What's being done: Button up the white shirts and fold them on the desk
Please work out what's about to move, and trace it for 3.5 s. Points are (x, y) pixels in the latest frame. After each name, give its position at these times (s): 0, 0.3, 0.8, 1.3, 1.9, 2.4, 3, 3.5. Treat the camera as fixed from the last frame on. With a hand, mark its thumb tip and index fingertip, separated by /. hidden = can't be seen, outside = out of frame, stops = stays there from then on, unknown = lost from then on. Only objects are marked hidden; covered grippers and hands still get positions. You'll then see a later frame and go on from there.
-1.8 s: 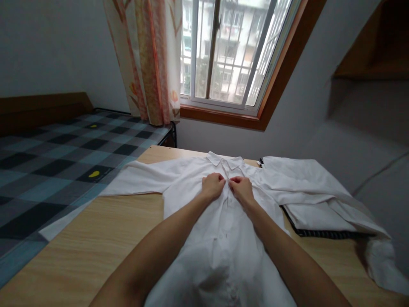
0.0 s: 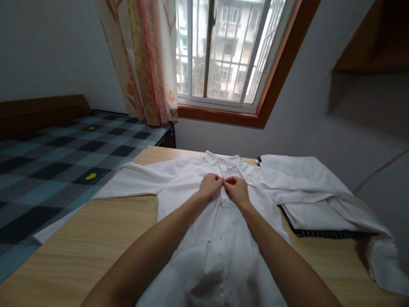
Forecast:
white long-sleeved button-up shirt: (222, 222) (222, 222) (222, 223) (221, 222) (219, 225) (223, 235) (228, 244) (224, 236)
left hand: (222, 180)/(223, 184) (221, 182)/(222, 184) (220, 180)/(222, 182) (218, 182)/(219, 185) (217, 180)/(218, 176) (224, 232)/(225, 219) (207, 266)/(198, 265) (207, 251)/(211, 231)
right hand: (223, 183)/(224, 183) (224, 182)/(224, 183) (225, 181)/(224, 184) (225, 182)/(224, 183) (228, 191)/(227, 186) (254, 293)/(243, 255) (291, 296)/(293, 305) (272, 269)/(261, 247)

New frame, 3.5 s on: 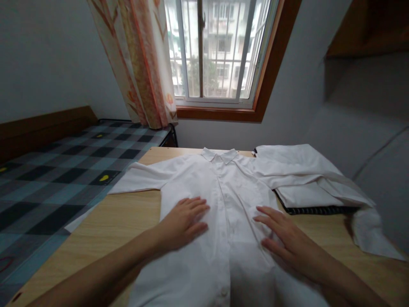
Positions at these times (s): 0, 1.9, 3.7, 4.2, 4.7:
white long-sleeved button-up shirt: (220, 215) (218, 206) hidden (215, 209) (221, 213)
left hand: (206, 226)/(210, 213) (146, 227)/(158, 227) unknown
right hand: (262, 238)/(253, 222) outside unknown

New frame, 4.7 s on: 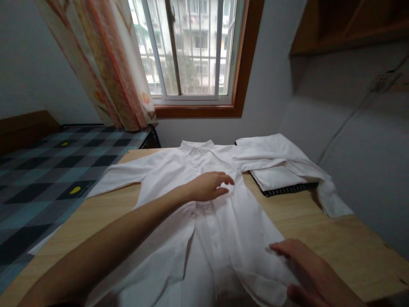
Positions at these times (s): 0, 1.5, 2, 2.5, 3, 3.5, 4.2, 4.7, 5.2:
left hand: (225, 188)/(233, 188) outside/(170, 284) outside unknown
right hand: (284, 276)/(273, 248) (241, 284)/(252, 291) unknown

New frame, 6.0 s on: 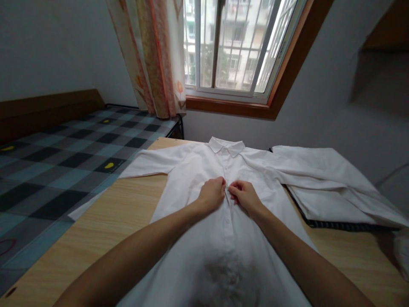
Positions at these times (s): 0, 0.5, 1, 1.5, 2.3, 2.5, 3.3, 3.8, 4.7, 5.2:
white long-sleeved button-up shirt: (228, 207) (228, 207) (228, 207) (228, 208) (230, 216) (229, 212) (227, 211) (227, 211) (231, 212) (231, 212)
left hand: (223, 185)/(225, 189) (223, 185)/(226, 190) (227, 189)/(225, 192) (224, 189)/(225, 186) (208, 256)/(225, 224) (209, 244)/(224, 216) (222, 212)/(219, 210) (224, 215)/(222, 212) (225, 213)/(226, 215) (226, 212)/(225, 217)
right hand: (228, 188)/(228, 191) (228, 188)/(228, 190) (230, 187)/(229, 189) (231, 186)/(231, 185) (249, 237)/(240, 213) (250, 225)/(241, 205) (238, 214)/(226, 204) (234, 215)/(229, 217) (235, 217)/(235, 208) (234, 214)/(237, 207)

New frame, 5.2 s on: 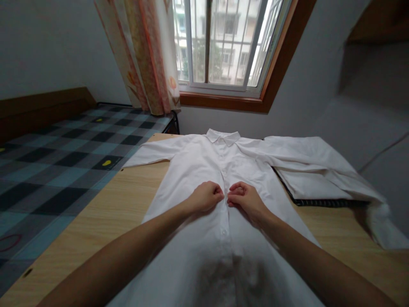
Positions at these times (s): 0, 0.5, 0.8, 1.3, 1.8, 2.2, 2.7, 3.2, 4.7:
right hand: (227, 197)/(231, 191) (226, 199)/(230, 196) (226, 199)/(229, 196) (227, 197)/(232, 195) (228, 198)/(232, 196) (230, 199)/(229, 196) (229, 199)/(225, 198) (227, 201)/(226, 197) (226, 198)/(225, 201)

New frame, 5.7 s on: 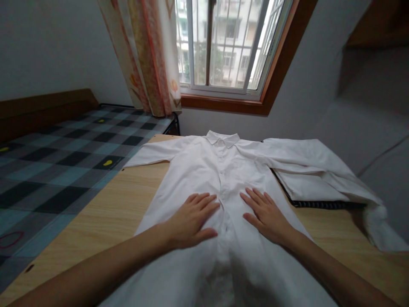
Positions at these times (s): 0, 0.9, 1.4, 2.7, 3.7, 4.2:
left hand: (217, 234)/(222, 209) outside/(231, 250) (209, 284)/(213, 275) (223, 221)/(223, 221) (224, 222)/(222, 229) (223, 223)/(224, 228)
right hand: (244, 210)/(240, 194) (241, 267)/(232, 225) (274, 283)/(271, 292) (235, 219)/(236, 209) (230, 221)/(233, 215) (228, 223)/(231, 217)

